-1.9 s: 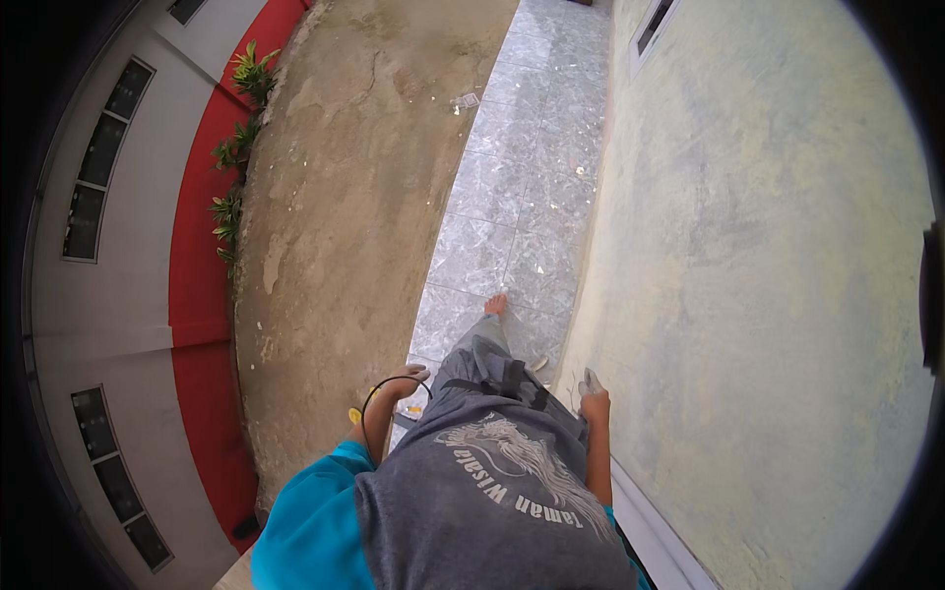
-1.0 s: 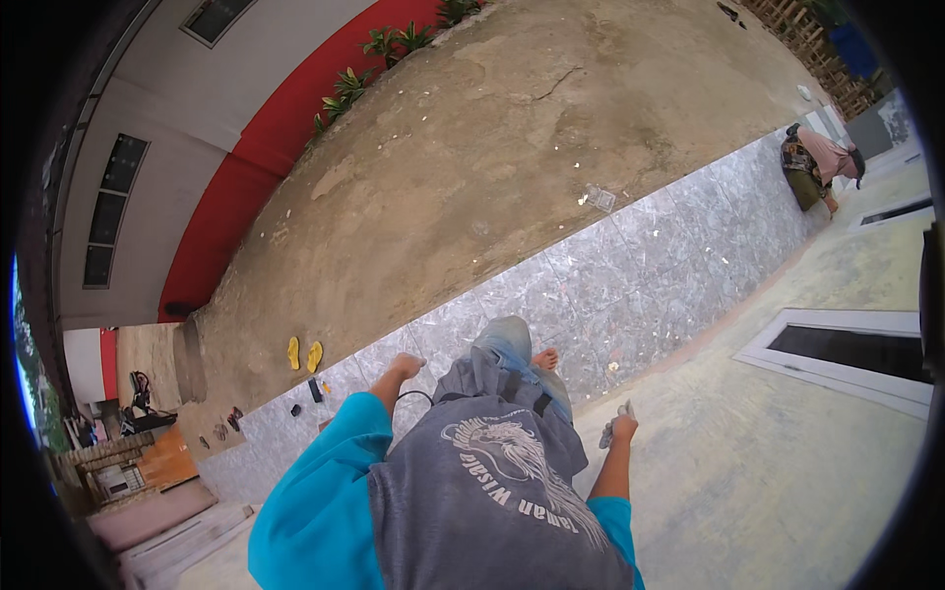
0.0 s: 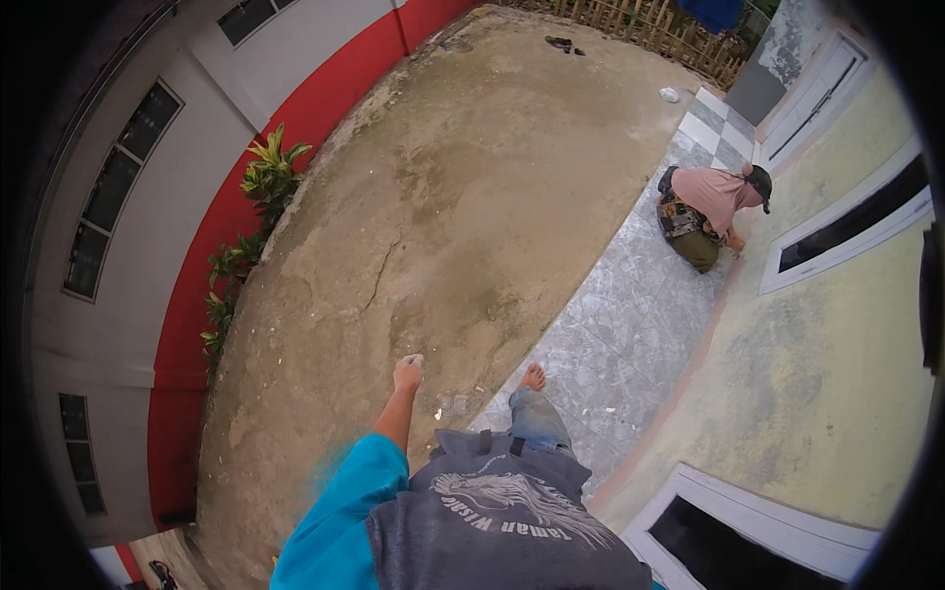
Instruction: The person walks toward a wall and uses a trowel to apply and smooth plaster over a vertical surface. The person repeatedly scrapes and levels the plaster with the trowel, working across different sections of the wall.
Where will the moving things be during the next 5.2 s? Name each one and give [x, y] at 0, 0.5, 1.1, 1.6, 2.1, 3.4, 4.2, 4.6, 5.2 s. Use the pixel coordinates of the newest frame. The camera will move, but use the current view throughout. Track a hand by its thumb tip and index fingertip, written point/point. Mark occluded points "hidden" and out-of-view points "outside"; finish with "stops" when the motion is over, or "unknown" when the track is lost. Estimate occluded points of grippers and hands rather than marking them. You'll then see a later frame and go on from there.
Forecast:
metal putty knife (trowel): [624, 405] [661, 276] [679, 154] [681, 93] hidden [775, 88] [775, 49] stops
left hand: [424, 356]/[421, 356] [449, 332]/[450, 339] [508, 98]/[504, 102] [590, 117]/[586, 124] [621, 58]/[619, 60] [713, 87]/[709, 90] [766, 49]/[766, 53] [773, 39]/[775, 44] [774, 38]/[774, 42]
right hand: [550, 490]/[551, 483] [655, 266]/[661, 263] [597, 244]/[598, 258] [675, 90]/[685, 90] [665, 153]/[662, 159] [774, 88]/[778, 91] [776, 52]/[777, 51] stops

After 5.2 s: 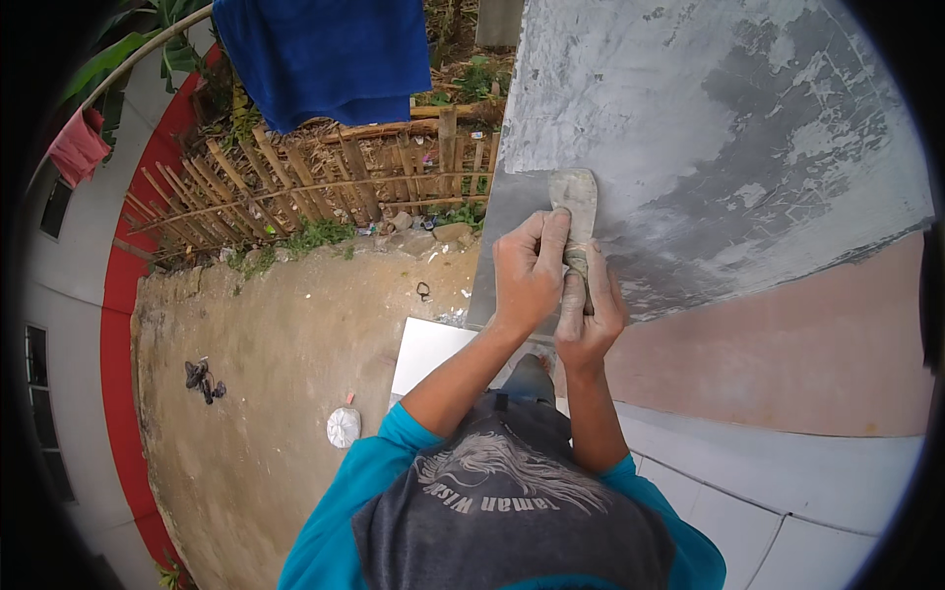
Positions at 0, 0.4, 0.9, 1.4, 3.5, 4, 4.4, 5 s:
metal putty knife (trowel): [576, 236] [571, 231] [550, 254] [528, 245] [595, 120] [623, 68] [615, 81] [658, 60]
left hand: [557, 223]/[561, 250] [549, 223]/[553, 249] [540, 231]/[539, 255] [514, 218]/[514, 242] [574, 74]/[554, 134] [598, 3]/[583, 72] [599, 1]/[588, 71] [638, 29]/[614, 81]
right hand: [575, 281]/[588, 248] [570, 284]/[579, 250] [545, 283]/[559, 250] [530, 277]/[542, 240] [591, 189]/[628, 113] [631, 133]/[663, 56] [628, 124]/[655, 51] [645, 159]/[667, 97]

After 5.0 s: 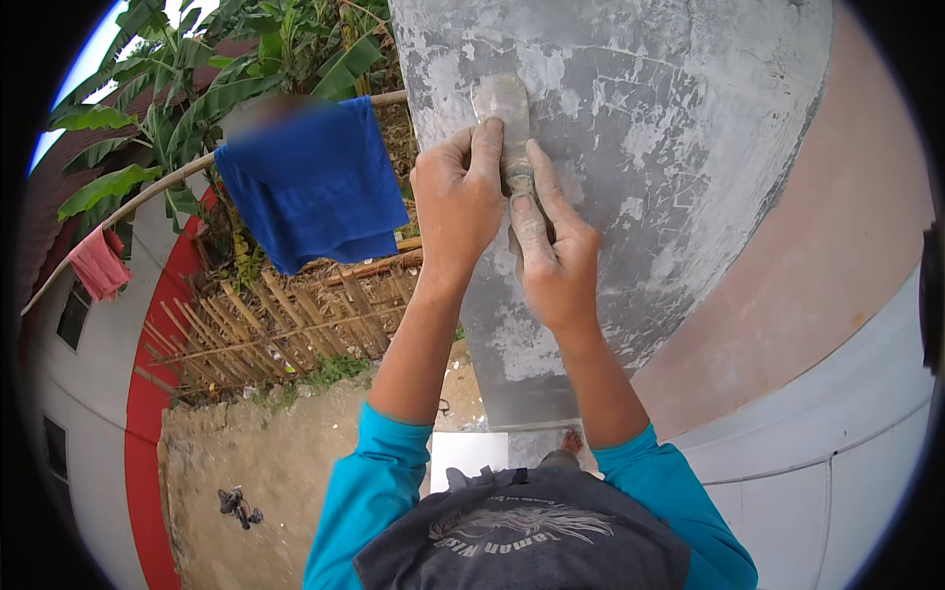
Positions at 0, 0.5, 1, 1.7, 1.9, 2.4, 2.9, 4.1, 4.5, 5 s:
metal putty knife (trowel): [514, 153] [555, 228] [575, 276] [624, 253] [611, 268] [630, 247] [646, 223] [605, 305] [607, 293] [587, 313]
left hand: [493, 140]/[496, 180] [542, 208]/[536, 236] [571, 253]/[564, 274] [612, 250]/[602, 270] [615, 254]/[603, 277] [632, 239]/[620, 266] [640, 225]/[631, 251] [617, 291]/[606, 309] [613, 287]/[603, 307] [593, 301]/[587, 320]
right hand: [526, 221]/[532, 174] [558, 269]/[567, 230] [576, 301]/[586, 269] [615, 303]/[620, 278] [614, 296]/[621, 270] [632, 280]/[641, 250] [642, 273]/[647, 243] [608, 326]/[621, 298] [607, 321]/[619, 293] [590, 335]/[600, 307]

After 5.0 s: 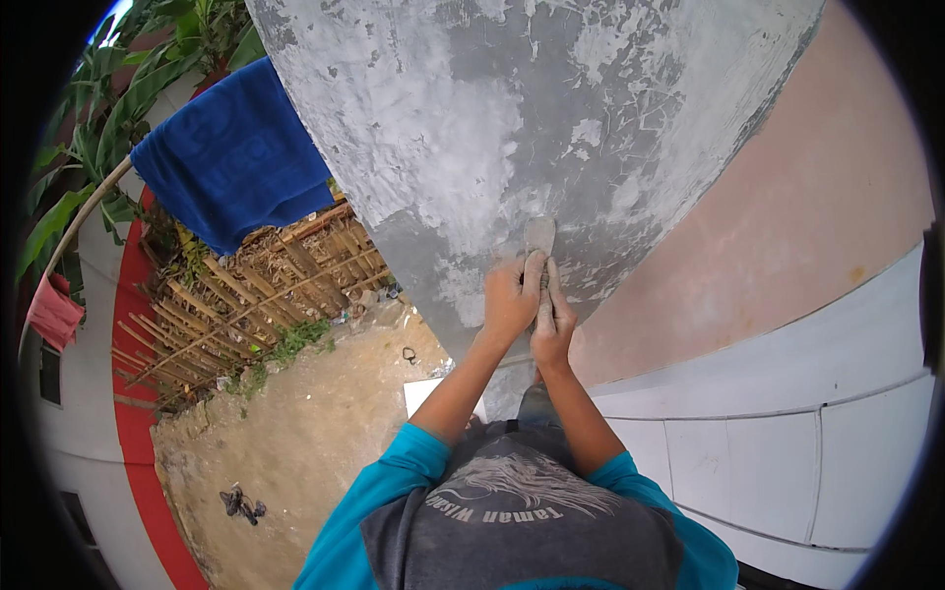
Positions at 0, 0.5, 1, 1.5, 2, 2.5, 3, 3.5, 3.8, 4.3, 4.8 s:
metal putty knife (trowel): [542, 254] [519, 262] [499, 260] [481, 252] [463, 238] [443, 241] [438, 250] [462, 306] [468, 311] [471, 309] [467, 302]
left hand: [547, 241]/[542, 261] [518, 250]/[521, 267] [495, 260]/[498, 280] [472, 260]/[480, 282] [450, 249]/[461, 272] [430, 254]/[445, 271] [429, 258]/[442, 283] [456, 304]/[468, 320] [466, 310]/[476, 330] [466, 303]/[476, 324] [459, 304]/[474, 323]
right hand: [548, 278]/[556, 245] [528, 286]/[535, 251] [509, 293]/[513, 261] [493, 294]/[493, 262] [475, 284]/[474, 251] [461, 286]/[459, 251] [453, 294]/[453, 258] [472, 335]/[470, 306] [478, 338]/[478, 311] stops

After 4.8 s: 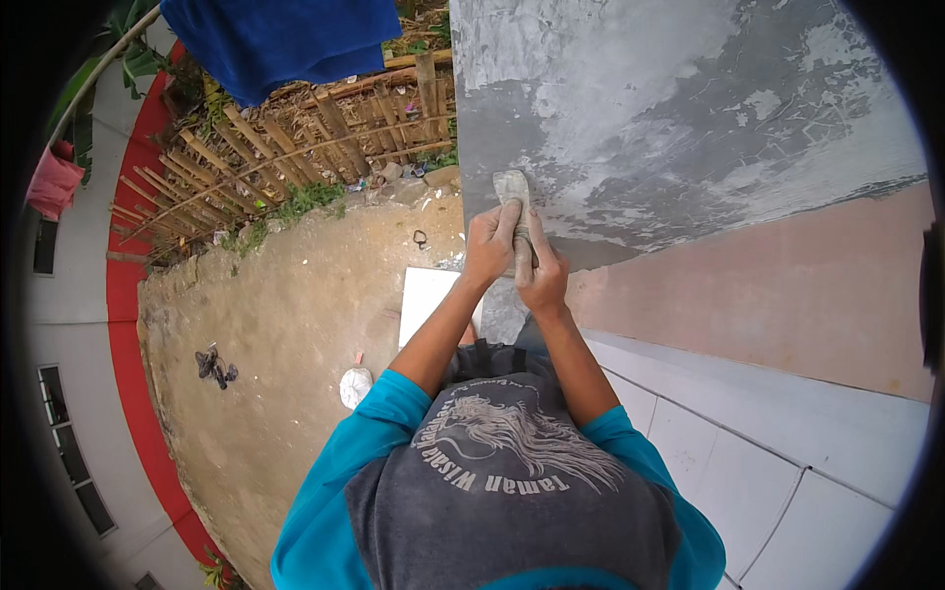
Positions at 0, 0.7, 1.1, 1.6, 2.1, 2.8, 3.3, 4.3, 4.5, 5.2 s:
metal putty knife (trowel): [518, 208] [536, 244] [527, 236] [521, 225] [510, 236] [515, 297] [528, 259] [532, 237] [529, 248] [549, 235]
left hand: [510, 209]/[518, 234] [528, 241]/[542, 262] [527, 238]/[531, 261] [517, 222]/[518, 247] [512, 233]/[513, 260] [512, 297]/[516, 311] [526, 261]/[530, 270] [529, 239]/[533, 252] [529, 242]/[531, 256] [546, 240]/[547, 251]
right hand: [523, 249]/[530, 220] [538, 271]/[549, 248] [526, 270]/[540, 241] [520, 257]/[534, 226] [511, 270]/[527, 238] [519, 320]/[530, 292] [529, 278]/[536, 263] [535, 263]/[538, 248] [532, 265]/[536, 251] [546, 261]/[552, 246]

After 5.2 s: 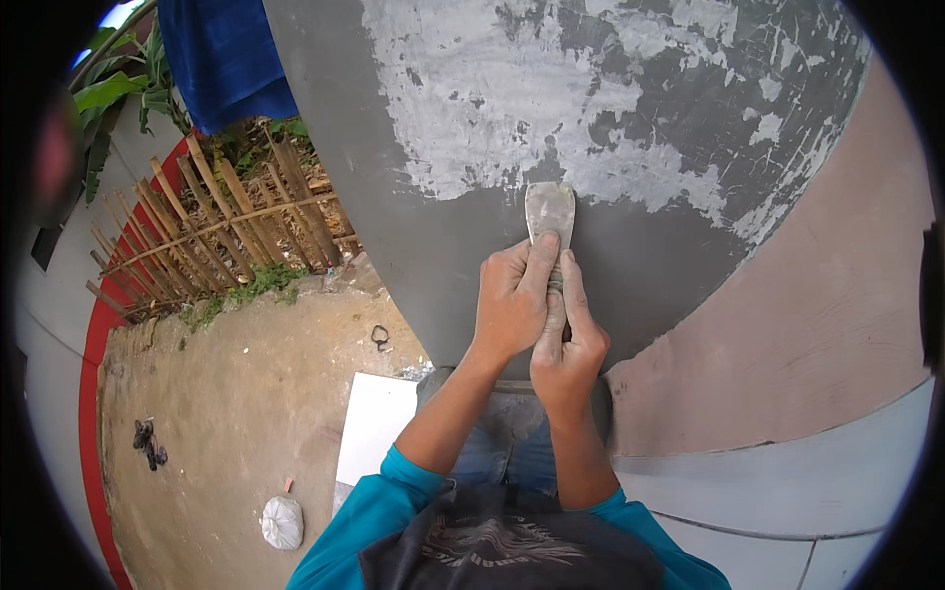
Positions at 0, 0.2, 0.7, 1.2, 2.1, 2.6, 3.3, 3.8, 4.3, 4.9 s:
metal putty knife (trowel): [552, 242] [549, 277] [558, 280] [557, 283] [558, 228] [568, 236] [565, 247] [547, 236] [520, 224] [484, 271]
left hand: [546, 246]/[553, 284] [552, 260]/[555, 298] [558, 262]/[564, 300] [555, 276]/[560, 315] [547, 234]/[559, 276] [560, 239]/[566, 283] [564, 233]/[570, 281] [542, 234]/[553, 279] [509, 228]/[528, 271] [477, 245]/[505, 286]
right hand: [552, 305]/[562, 267] [555, 315]/[569, 277] [558, 319]/[575, 279] [556, 337]/[571, 294] [558, 298]/[570, 255] [566, 302]/[578, 261] [569, 295]/[582, 250] [552, 296]/[563, 253] [530, 294]/[537, 253] [500, 307]/[502, 263]

